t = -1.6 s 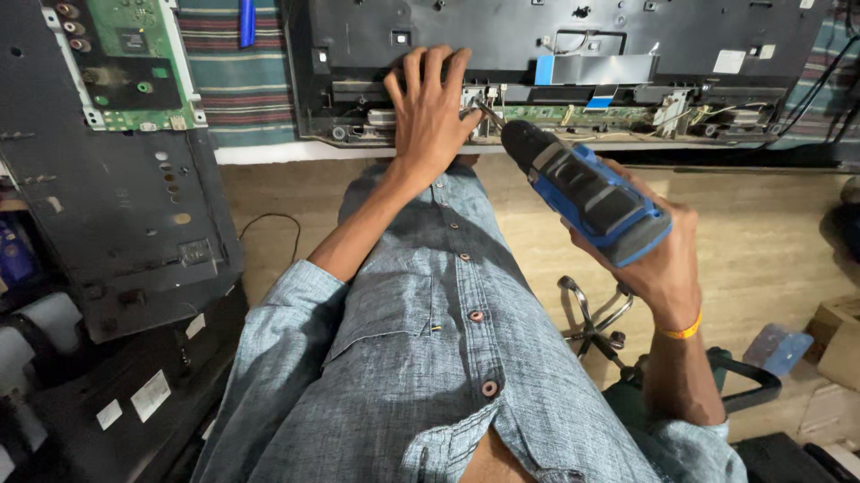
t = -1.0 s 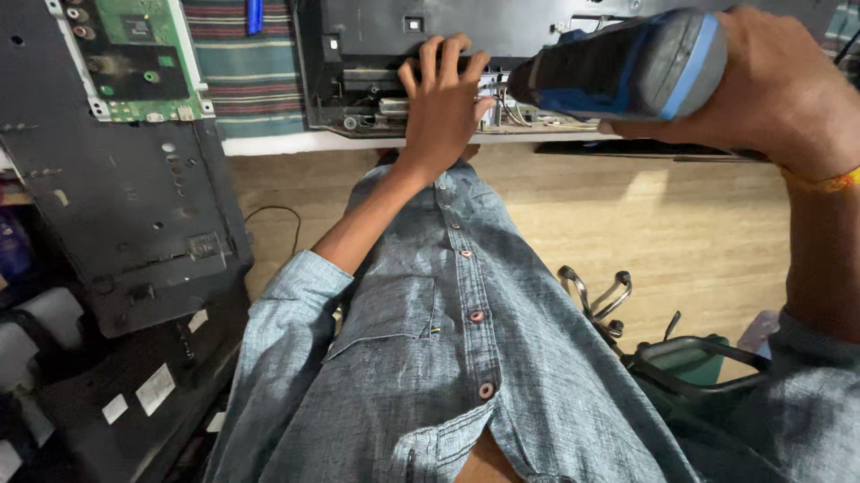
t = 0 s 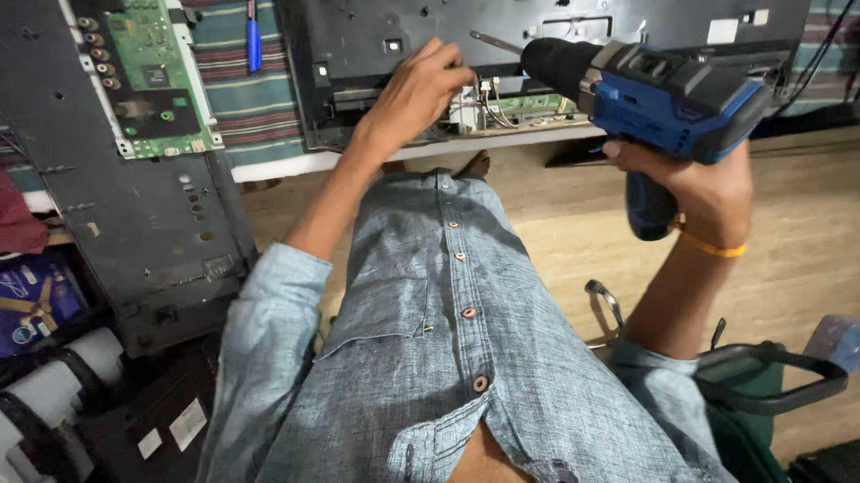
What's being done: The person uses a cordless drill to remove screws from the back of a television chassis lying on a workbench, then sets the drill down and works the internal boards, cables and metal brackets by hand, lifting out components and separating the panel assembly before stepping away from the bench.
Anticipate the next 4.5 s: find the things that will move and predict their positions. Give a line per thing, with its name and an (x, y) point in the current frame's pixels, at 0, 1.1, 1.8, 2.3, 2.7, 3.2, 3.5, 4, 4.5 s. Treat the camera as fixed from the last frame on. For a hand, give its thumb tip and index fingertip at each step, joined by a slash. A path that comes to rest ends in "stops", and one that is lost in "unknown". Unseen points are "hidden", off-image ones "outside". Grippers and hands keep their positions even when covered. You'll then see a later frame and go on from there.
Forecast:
blue and black cordless drill: (652, 97) (648, 162) (588, 180) (591, 165) (582, 167) (581, 128) (568, 129) (565, 123) (569, 113)
left hand: (452, 90)/(469, 73) (454, 73)/(447, 73) (473, 156)/(491, 148) (473, 154)/(492, 144) (473, 153)/(489, 147) (468, 151)/(485, 153) (471, 153)/(486, 156) (479, 162)/(475, 96) (439, 126)/(418, 88)
right hand: (615, 158)/(652, 101) (602, 210)/(633, 162) (580, 219)/(595, 145) (581, 211)/(595, 138) (598, 196)/(580, 122) (630, 169)/(613, 104) (612, 161)/(581, 72) (579, 166)/(576, 92) (579, 170)/(592, 102)

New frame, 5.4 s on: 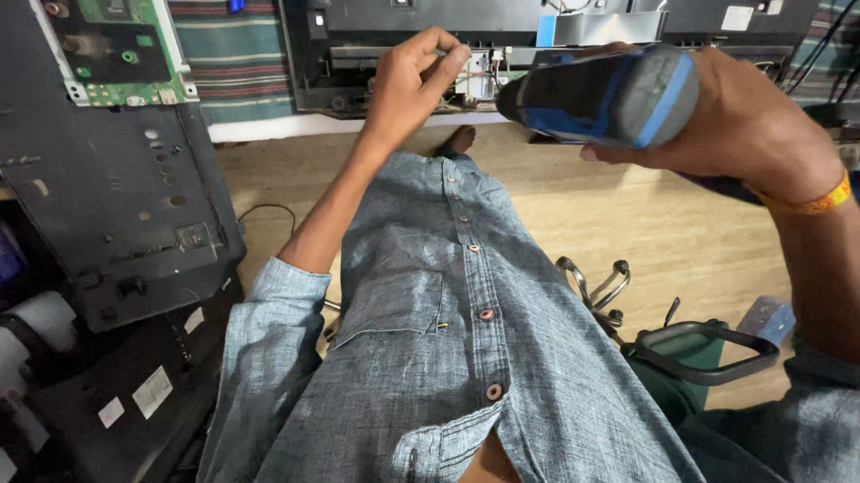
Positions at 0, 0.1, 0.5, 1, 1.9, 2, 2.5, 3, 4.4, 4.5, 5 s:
blue and black cordless drill: (599, 97) (596, 97) (606, 94) (606, 84) (816, 208) (855, 208) (847, 168) (855, 154) outside outside outside
left hand: (465, 54)/(457, 60) (468, 49)/(460, 51) (522, 129)/(544, 61) (416, 25)/(414, 45) (590, 22)/(599, 42) (622, 38)/(634, 49) (697, 95)/(702, 104) (691, 97)/(687, 84) (681, 52)/(696, 78) (691, 48)/(697, 73) (688, 123)/(696, 136)
right hand: (599, 169)/(612, 89) (595, 166)/(608, 87) (589, 168)/(577, 60) (604, 161)/(610, 81) (766, 239)/(799, 197) (794, 234)/(830, 200) (805, 192)/(845, 144) (805, 180)/(855, 124) outside (858, 224)/outside (830, 213)/outside

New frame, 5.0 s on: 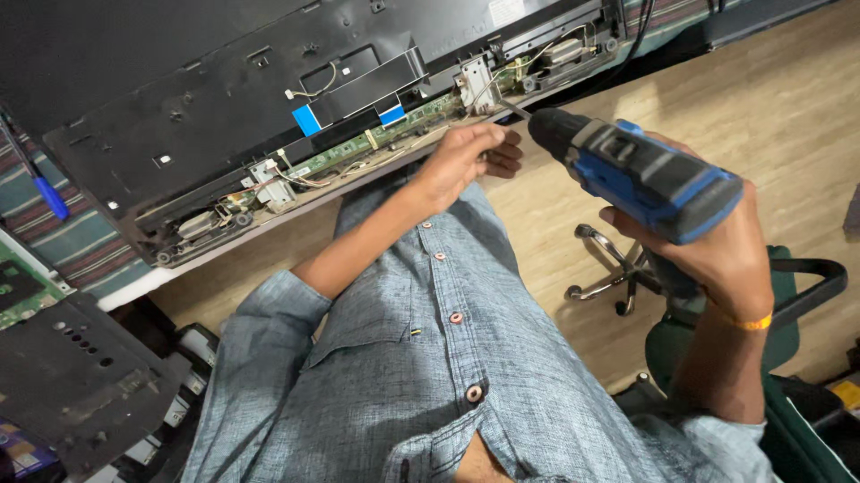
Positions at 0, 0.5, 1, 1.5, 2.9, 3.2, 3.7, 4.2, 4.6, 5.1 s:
blue and black cordless drill: (642, 177) (564, 102) (542, 57) (528, 16) (681, 7) outside outside (213, 107) (213, 107) hidden
left hand: (496, 132)/(514, 140) (493, 131)/(512, 122) (498, 123)/(511, 124) (499, 145)/(514, 141) (376, 48)/(403, 60) (276, 111)/(294, 104) (39, 196)/(57, 193) (48, 182)/(46, 188) (261, 190)/(243, 178) (259, 202)/(246, 189)
right hand: (600, 219)/(631, 133) (591, 185)/(604, 108) (597, 172)/(608, 84) (620, 145)/(589, 56) (602, 15)/outside outside outside (461, 58)/(438, 40) (304, 215)/(293, 196) (294, 213)/(292, 203)

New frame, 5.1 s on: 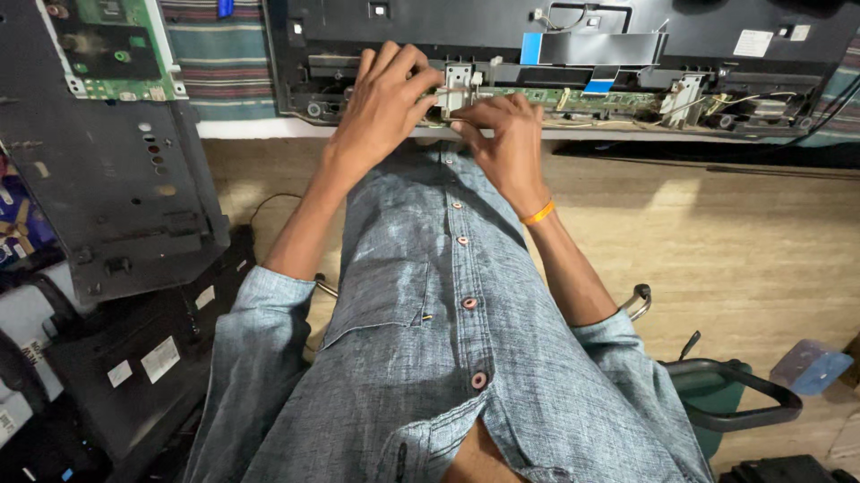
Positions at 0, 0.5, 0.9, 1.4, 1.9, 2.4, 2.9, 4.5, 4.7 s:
silver metal bracket: (457, 89) (460, 84) (459, 87) (498, 59) (405, 124) (422, 135) (422, 128) hidden hidden
silver metal bracket: (683, 99) (683, 99) (683, 99) (683, 99) (683, 99) (668, 96) (703, 141) hidden hidden
left hand: (435, 101)/(435, 82) (449, 104)/(433, 101) (445, 80)/(432, 95) (432, 81)/(439, 76) (406, 78)/(427, 96) (427, 90)/(444, 110) (416, 84)/(447, 103) unknown
right hand: (456, 128)/(460, 118) (459, 124)/(464, 108) (478, 92)/(481, 101) (533, 47)/(522, 76) (647, 109)/(684, 99) (674, 94)/(692, 104) (737, 116)/(732, 149) (607, 154)/(597, 155) (691, 348)/(678, 337)

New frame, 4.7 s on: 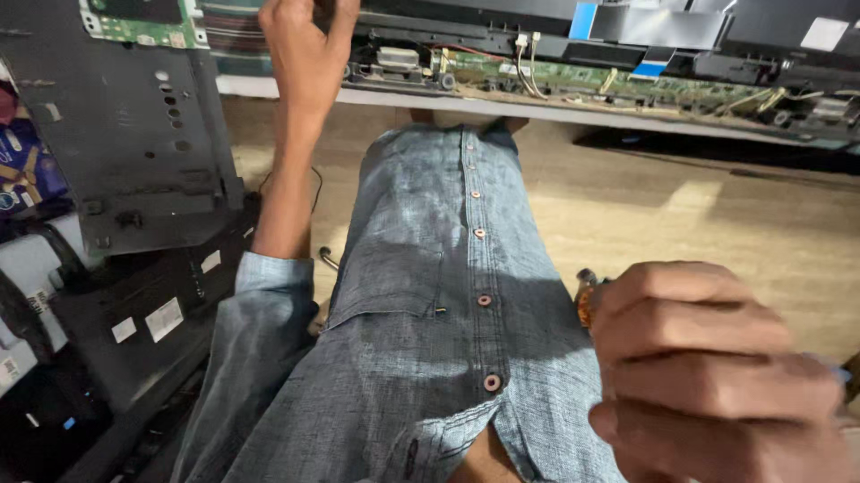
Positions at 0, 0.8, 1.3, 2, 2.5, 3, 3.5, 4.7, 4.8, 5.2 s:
small TV speaker: (398, 63) (398, 63) (398, 63) (398, 63) (398, 63) (398, 63) (398, 63) (379, 29) (377, 26) outside
red and black speaker wire: (473, 52) (473, 52) (473, 52) (473, 52) (473, 52) (473, 52) (473, 52) hidden hidden outside
left hand: outside/(336, 0) (444, 62)/(425, 44) (445, 60)/(428, 48) (434, 19)/(431, 9) (426, 62)/(423, 46) (426, 51)/(423, 49) (369, 40)/(354, 50) (372, 26)/(357, 34) (372, 26)/(355, 36) outside
right hand: (691, 398)/(679, 385) (457, 56)/(445, 32) (450, 52)/(446, 42) outside (459, 51)/(456, 33) (449, 52)/(451, 34) (440, 99)/(453, 62) (439, 84)/(454, 48) (437, 85)/(453, 48) (467, 30)/(493, 25)

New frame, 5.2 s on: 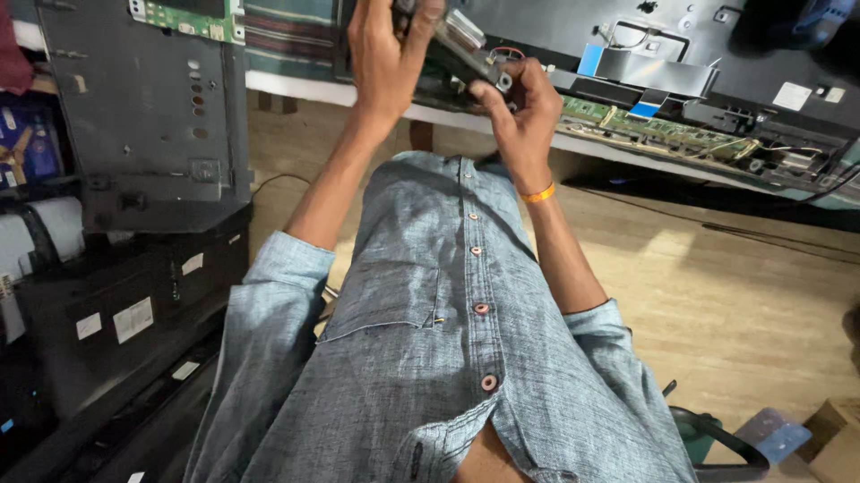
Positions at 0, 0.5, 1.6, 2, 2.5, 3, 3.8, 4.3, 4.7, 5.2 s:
small TV speaker: (460, 38) outside (487, 1) (500, 17) (511, 21) (525, 20) hidden hidden hidden hidden
red and black speaker wire: (508, 54) (484, 49) (492, 58) (487, 63) (491, 66) (503, 64) (497, 63) stops
left hand: (436, 8)/outside outside outside (499, 3)/outside (510, 14)/outside (529, 16)/outside unknown
right hand: (478, 82)/(502, 80) (492, 68)/(515, 47) (485, 63)/(491, 48) (483, 69)/(492, 63) (486, 72)/(498, 76) (501, 73)/(512, 80) (559, 71)/(568, 82) (621, 74)/(623, 56) (619, 72)/(614, 62) (656, 124)/(651, 111)

